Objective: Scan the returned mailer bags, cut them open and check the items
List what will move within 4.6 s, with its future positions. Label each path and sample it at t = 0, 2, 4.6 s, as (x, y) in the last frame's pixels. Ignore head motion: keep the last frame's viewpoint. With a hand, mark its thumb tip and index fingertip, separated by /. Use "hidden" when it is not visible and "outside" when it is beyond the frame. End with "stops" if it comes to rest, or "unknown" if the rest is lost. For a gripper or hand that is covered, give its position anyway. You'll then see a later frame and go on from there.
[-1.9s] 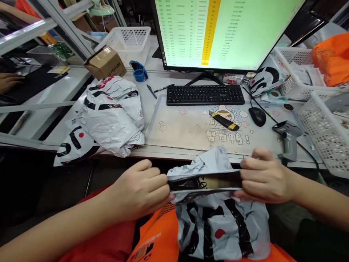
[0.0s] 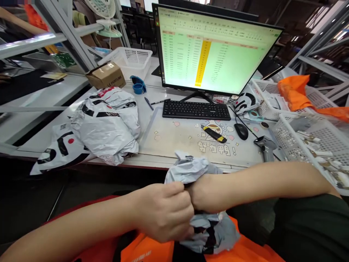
grey plastic mailer bag: (202, 207) (177, 172) hidden
yellow 'beauty' zip pouch: hidden (147, 120) (173, 140)
left hand: (196, 228)/(176, 224) (126, 127)/(132, 122) (169, 159)/(168, 153)
right hand: (192, 206)/(201, 207) (202, 172)/(197, 165) unknown

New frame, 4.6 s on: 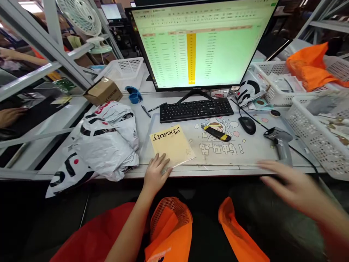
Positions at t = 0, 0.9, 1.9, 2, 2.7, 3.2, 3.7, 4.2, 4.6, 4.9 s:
yellow 'beauty' zip pouch: (172, 146) (181, 141) (189, 142) (194, 140) (197, 140) (200, 147) (196, 151) (193, 148) (170, 149) (181, 168)
translucent plastic sheet: hidden hidden hidden hidden hidden hidden (211, 114) (213, 109) (219, 124) (215, 140)
left hand: (170, 167)/(169, 160) (153, 134)/(157, 134) (190, 118)/(184, 122) (185, 123)/(179, 126) (188, 141)/(188, 144) (188, 147)/(190, 152) (182, 144)/(180, 152) (187, 151)/(184, 149) (160, 154)/(159, 150) (174, 179)/(179, 173)

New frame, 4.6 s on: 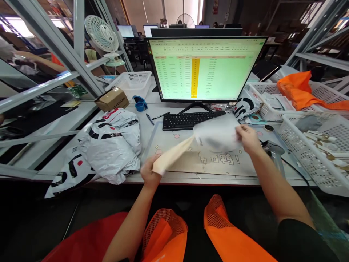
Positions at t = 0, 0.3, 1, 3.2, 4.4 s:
yellow 'beauty' zip pouch: (172, 156) (181, 175) (180, 174) (188, 163) (183, 162)
translucent plastic sheet: (217, 135) (211, 149) (214, 151) stops
beige silicone bra pads: hidden hidden hidden (194, 156) (203, 142)
left hand: (163, 160)/(162, 156) (173, 185)/(179, 180) (170, 180)/(163, 169) (176, 154)/(176, 162) (195, 137)/(192, 139)
right hand: (236, 125)/(236, 128) (222, 149)/(223, 144) (201, 180)/(202, 170) (196, 154)/(194, 154) (217, 130)/(207, 135)

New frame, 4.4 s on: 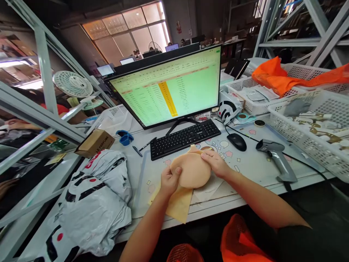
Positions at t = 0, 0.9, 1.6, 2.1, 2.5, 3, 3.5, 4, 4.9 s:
yellow 'beauty' zip pouch: (176, 202) (180, 200) (180, 202) (182, 198) (182, 204) (184, 205) (183, 208) (179, 213) (176, 219)
translucent plastic sheet: (208, 186) (208, 186) (208, 186) (208, 186) (208, 186) (208, 186) (214, 200) (203, 166) (195, 186)
beige silicone bra pads: (191, 169) (201, 144) (198, 149) (196, 151) (201, 147) (218, 164) (207, 184) (243, 159) (218, 168)
left hand: (181, 166)/(182, 166) (181, 175)/(185, 171) (178, 179)/(185, 173) (178, 174)/(184, 171) (185, 177)/(187, 175) (191, 178)/(188, 179) (191, 181)/(189, 180) (185, 176)/(181, 184) (174, 166)/(174, 178)
right hand: (201, 153)/(195, 159) (207, 142)/(206, 139) (204, 147)/(203, 145) (202, 149)/(201, 147) (206, 145)/(206, 145) (220, 159)/(222, 159) (211, 181)/(207, 173) (255, 162)/(258, 146) (223, 163)/(221, 152)

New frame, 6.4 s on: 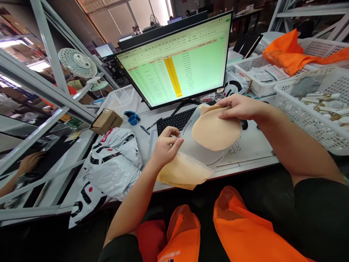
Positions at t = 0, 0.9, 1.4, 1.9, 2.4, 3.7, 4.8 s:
yellow 'beauty' zip pouch: (183, 172) (180, 170) (178, 162) (179, 164) (183, 159) (187, 163) (189, 172)
translucent plastic sheet: (203, 147) (170, 130) hidden hidden hidden hidden hidden
beige silicone bra pads: (215, 129) (187, 153) (178, 146) (180, 153) (183, 157) hidden hidden
left hand: (182, 138)/(177, 150) (159, 130)/(168, 139) (145, 123)/(156, 139) (146, 130)/(154, 143) unknown
right hand: (218, 117)/(215, 109) (179, 145)/(174, 138) (183, 137)/(169, 126) (199, 151)/(199, 152) (203, 145)/(200, 146) (180, 152)/(178, 147) (184, 153)/(191, 158)

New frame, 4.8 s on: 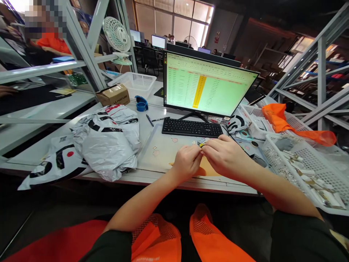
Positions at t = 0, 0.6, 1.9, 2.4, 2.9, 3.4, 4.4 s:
yellow 'beauty' zip pouch: (206, 168) (206, 173) (215, 172) (217, 172) (217, 173) (215, 174) (203, 164)
left hand: (203, 152)/(199, 161) (203, 154)/(198, 165) (212, 161)/(207, 168) (213, 163)/(207, 171) (213, 163)/(206, 172) (212, 164)/(205, 173) (203, 151)/(202, 158)
right hand: (208, 151)/(210, 158) (210, 154)/(211, 160) (219, 159)/(213, 160) (220, 162)/(214, 162) (221, 163)/(215, 165) (217, 164)/(214, 166) (207, 156)/(208, 149)

